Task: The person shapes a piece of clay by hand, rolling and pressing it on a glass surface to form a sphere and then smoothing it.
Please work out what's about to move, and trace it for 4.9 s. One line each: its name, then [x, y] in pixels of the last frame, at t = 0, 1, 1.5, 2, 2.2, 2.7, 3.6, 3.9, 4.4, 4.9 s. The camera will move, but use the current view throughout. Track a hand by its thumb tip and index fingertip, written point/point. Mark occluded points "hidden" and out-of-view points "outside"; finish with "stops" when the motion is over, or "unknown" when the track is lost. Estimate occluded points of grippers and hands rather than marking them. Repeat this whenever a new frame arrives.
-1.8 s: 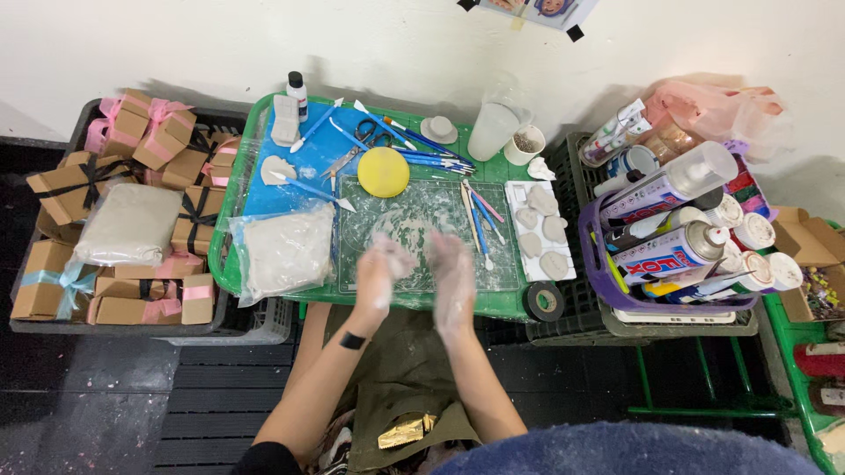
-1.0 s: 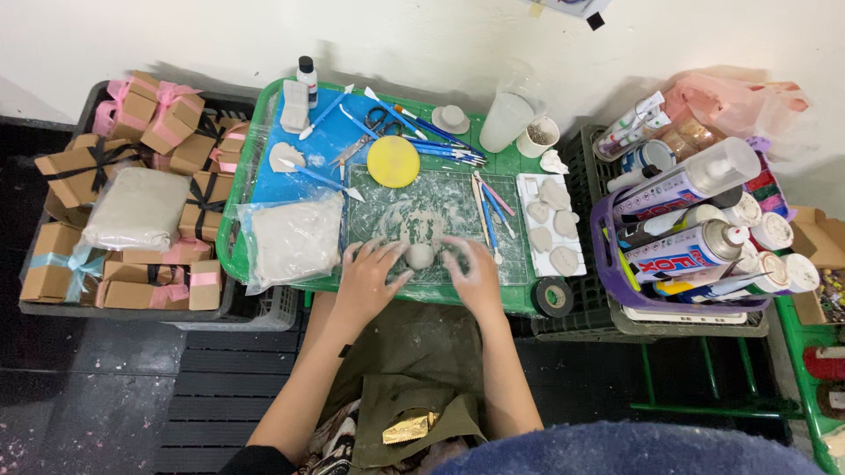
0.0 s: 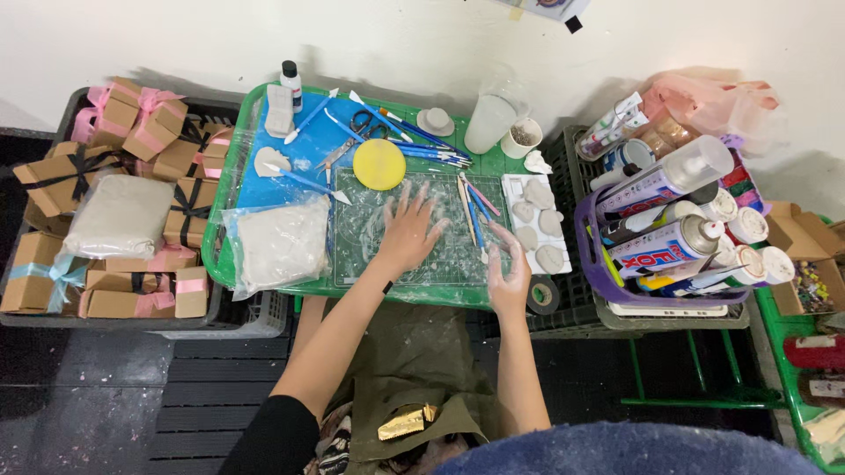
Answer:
left hand: [445, 227]/[439, 197] [433, 251]/[427, 202] [445, 281]/[425, 228] [443, 258]/[420, 212] [381, 215]/[371, 190] [383, 305]/[393, 270] [357, 246]/[355, 219] [359, 247]/[359, 221] [359, 245]/[356, 219] [365, 240]/[363, 215]
right hand: [492, 246]/[495, 225] [392, 191]/[389, 175] [369, 248]/[362, 227] [392, 228]/[386, 211] [453, 212]/[447, 196] [405, 289]/[400, 262] [391, 230]/[389, 205] [400, 228]/[391, 200] [398, 203]/[405, 176] [393, 198]/[403, 169]

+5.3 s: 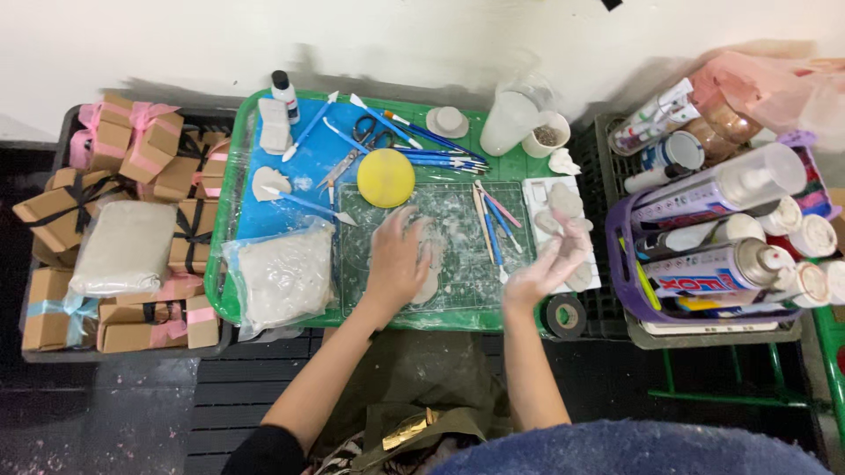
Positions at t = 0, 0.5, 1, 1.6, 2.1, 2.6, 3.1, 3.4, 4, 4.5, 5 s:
wooden sculpting stick: [483, 224] [483, 224] [484, 224] [431, 269] [420, 271] [417, 277] [421, 279] [433, 283] [425, 278] [415, 284] [415, 296]
left hand: [424, 248]/[422, 221] [448, 243]/[442, 210] [394, 255]/[398, 235] [392, 295]/[406, 264] [403, 300]/[408, 269] [399, 301]/[403, 282] [402, 293]/[402, 273] [419, 263]/[422, 237] [431, 235]/[430, 198] [415, 248]/[411, 205] [404, 271]/[388, 231]
right hand: [556, 239]/[569, 223] [570, 239]/[572, 235] [485, 235]/[496, 232] [445, 283]/[441, 272] [441, 299]/[433, 275] [440, 314]/[432, 286] [440, 305]/[437, 280] [443, 299]/[449, 289] [443, 254]/[463, 221] [435, 275]/[456, 236] [425, 267]/[428, 244]

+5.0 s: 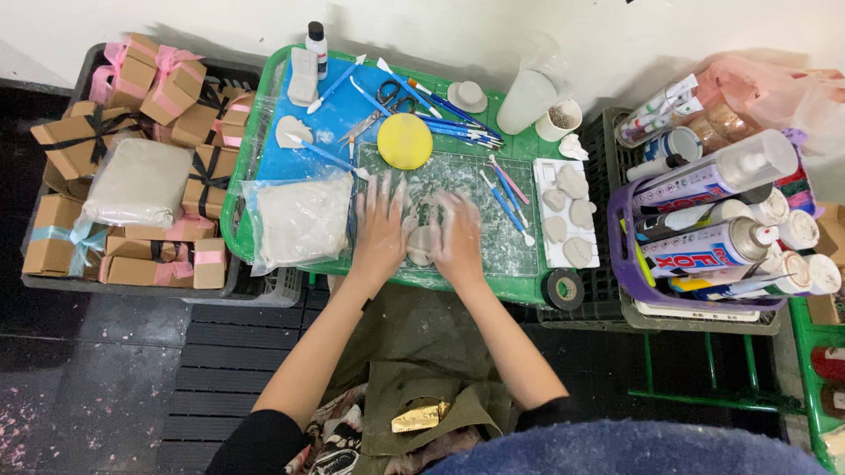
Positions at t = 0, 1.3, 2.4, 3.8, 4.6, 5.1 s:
wooden sculpting stick: [420, 251] [440, 248] [422, 237] [439, 243] [472, 193] [472, 193]
left hand: [412, 224]/[400, 183] [406, 236]/[404, 200] [406, 193]/[394, 159] [414, 240]/[406, 207] [434, 261]/[421, 215] [445, 263]/[430, 218]
right hand: [433, 220]/[439, 196] [448, 252]/[450, 235] [425, 197]/[431, 163] [452, 248]/[454, 242] [460, 234]/[460, 218] [467, 233]/[465, 220]

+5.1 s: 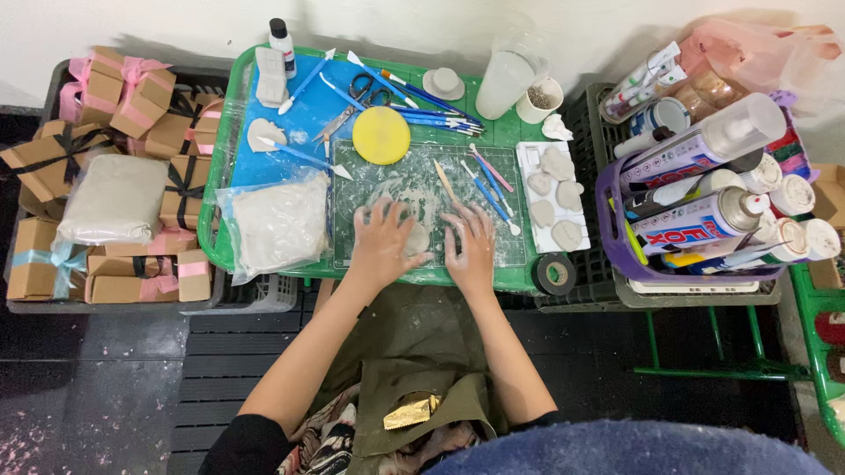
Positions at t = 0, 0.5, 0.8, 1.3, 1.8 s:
left hand: [428, 261]/[409, 218] [425, 253]/[414, 223] [424, 257]/[404, 219] [401, 234]/[399, 209] [393, 206]/[395, 194]
right hand: [448, 230]/[444, 217] [451, 230]/[446, 217] [443, 233]/[440, 219] [442, 234]/[438, 220] [403, 231]/[408, 196]

